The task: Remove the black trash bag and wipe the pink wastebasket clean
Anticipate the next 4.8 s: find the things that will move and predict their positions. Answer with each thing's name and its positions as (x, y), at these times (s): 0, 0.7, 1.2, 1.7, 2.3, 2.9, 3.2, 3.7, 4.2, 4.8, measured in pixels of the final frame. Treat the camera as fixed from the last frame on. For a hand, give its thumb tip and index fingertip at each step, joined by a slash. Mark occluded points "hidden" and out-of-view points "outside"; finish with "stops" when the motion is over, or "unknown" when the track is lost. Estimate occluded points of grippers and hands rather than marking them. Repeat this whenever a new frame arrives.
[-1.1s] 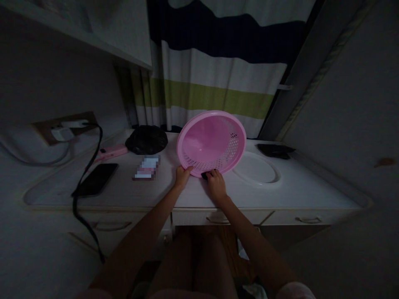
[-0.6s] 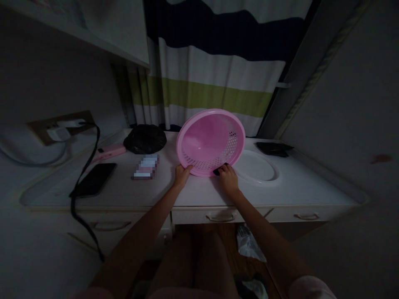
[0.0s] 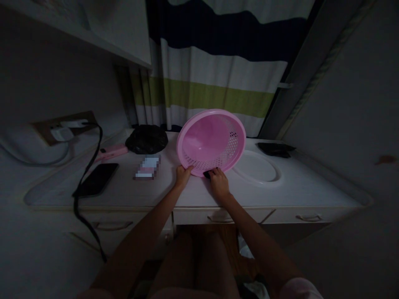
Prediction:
left hand: (193, 167)/(192, 163) (194, 166)/(194, 166) (194, 167)/(194, 166) (193, 167)/(193, 164) (195, 164)/(192, 161) (188, 159)/(186, 158) (194, 163)/(191, 162) stops

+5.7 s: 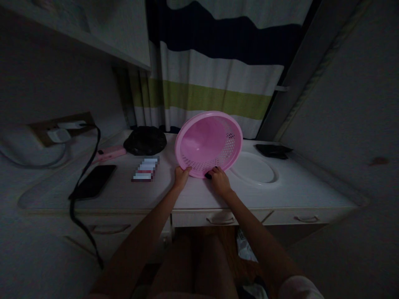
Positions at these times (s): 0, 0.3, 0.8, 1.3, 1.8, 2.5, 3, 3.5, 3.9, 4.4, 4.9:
small black wiping cloth: (209, 175) (203, 175) (212, 173) (203, 177) (203, 175) (216, 174) (207, 175) (210, 174) (201, 174) (212, 174) (201, 174)
right hand: (212, 175)/(207, 174) (207, 178)/(201, 173) (214, 175)/(211, 173) (207, 180)/(203, 174) (207, 179)/(202, 172) (219, 178)/(213, 173) (211, 179)/(205, 173) (213, 178)/(208, 174) (204, 178)/(199, 173) (215, 177)/(209, 174) (204, 178)/(199, 174)

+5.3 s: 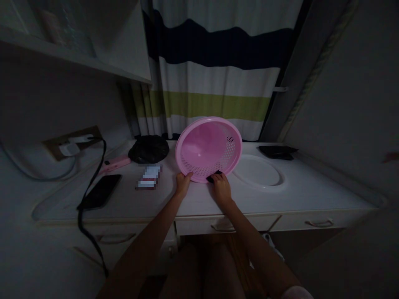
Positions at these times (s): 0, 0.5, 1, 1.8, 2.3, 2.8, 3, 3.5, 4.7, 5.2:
right hand: (216, 182)/(211, 177) (210, 183)/(205, 178) (212, 184)/(206, 179) (213, 185)/(208, 177) (210, 186)/(202, 177) (218, 184)/(211, 175) (216, 185)/(209, 177) (213, 185)/(208, 177) (217, 184)/(212, 177) (207, 184)/(202, 178)

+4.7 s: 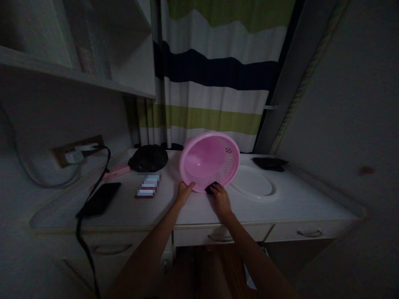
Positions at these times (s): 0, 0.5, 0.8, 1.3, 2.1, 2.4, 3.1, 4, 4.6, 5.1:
pink wastebasket: (209, 162) (210, 161) (209, 161) (209, 160) (207, 159) (207, 160) (208, 160) (208, 160) (206, 159) (203, 156)
small black wiping cloth: (210, 189) (202, 188) (203, 188) (203, 187) (206, 187) (205, 188) (205, 187) (203, 187) (208, 185) (193, 184)
right hand: (214, 194)/(210, 187) (205, 194)/(200, 187) (208, 192)/(203, 187) (206, 192)/(201, 187) (211, 191)/(204, 185) (209, 191)/(202, 185) (210, 192)/(203, 186) (209, 193)/(201, 186) (212, 189)/(206, 183) (194, 189)/(191, 180)

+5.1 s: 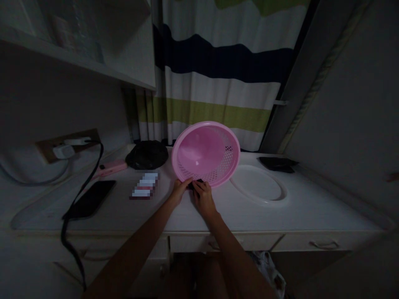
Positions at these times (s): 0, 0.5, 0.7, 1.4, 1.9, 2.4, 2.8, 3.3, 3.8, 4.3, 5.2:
pink wastebasket: (206, 154) (208, 158) (210, 158) stops
small black wiping cloth: (193, 185) (212, 187) (210, 188) (206, 190) (210, 189) (201, 190) (204, 189) (210, 188) (196, 188) (210, 190) (209, 189)
right hand: (194, 191)/(191, 181) (215, 192)/(210, 185) (214, 192)/(208, 186) (210, 193)/(204, 186) (214, 194)/(208, 187) (203, 193)/(199, 186) (207, 193)/(203, 187) (213, 193)/(209, 187) (198, 192)/(195, 186) (214, 192)/(210, 189) (212, 193)/(208, 186)

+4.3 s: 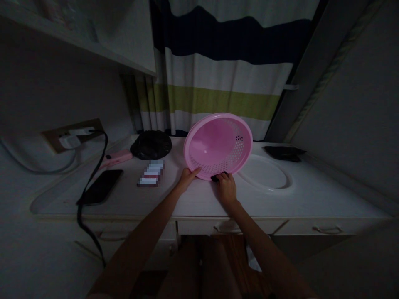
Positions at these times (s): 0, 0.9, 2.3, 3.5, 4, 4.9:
small black wiping cloth: (216, 178) (214, 178) (208, 177) (204, 176) (213, 177) (213, 179)
right hand: (219, 180)/(215, 177) (218, 181)/(213, 174) (210, 179)/(208, 176) (206, 180)/(204, 174) (216, 182)/(213, 176) (217, 182)/(213, 178)

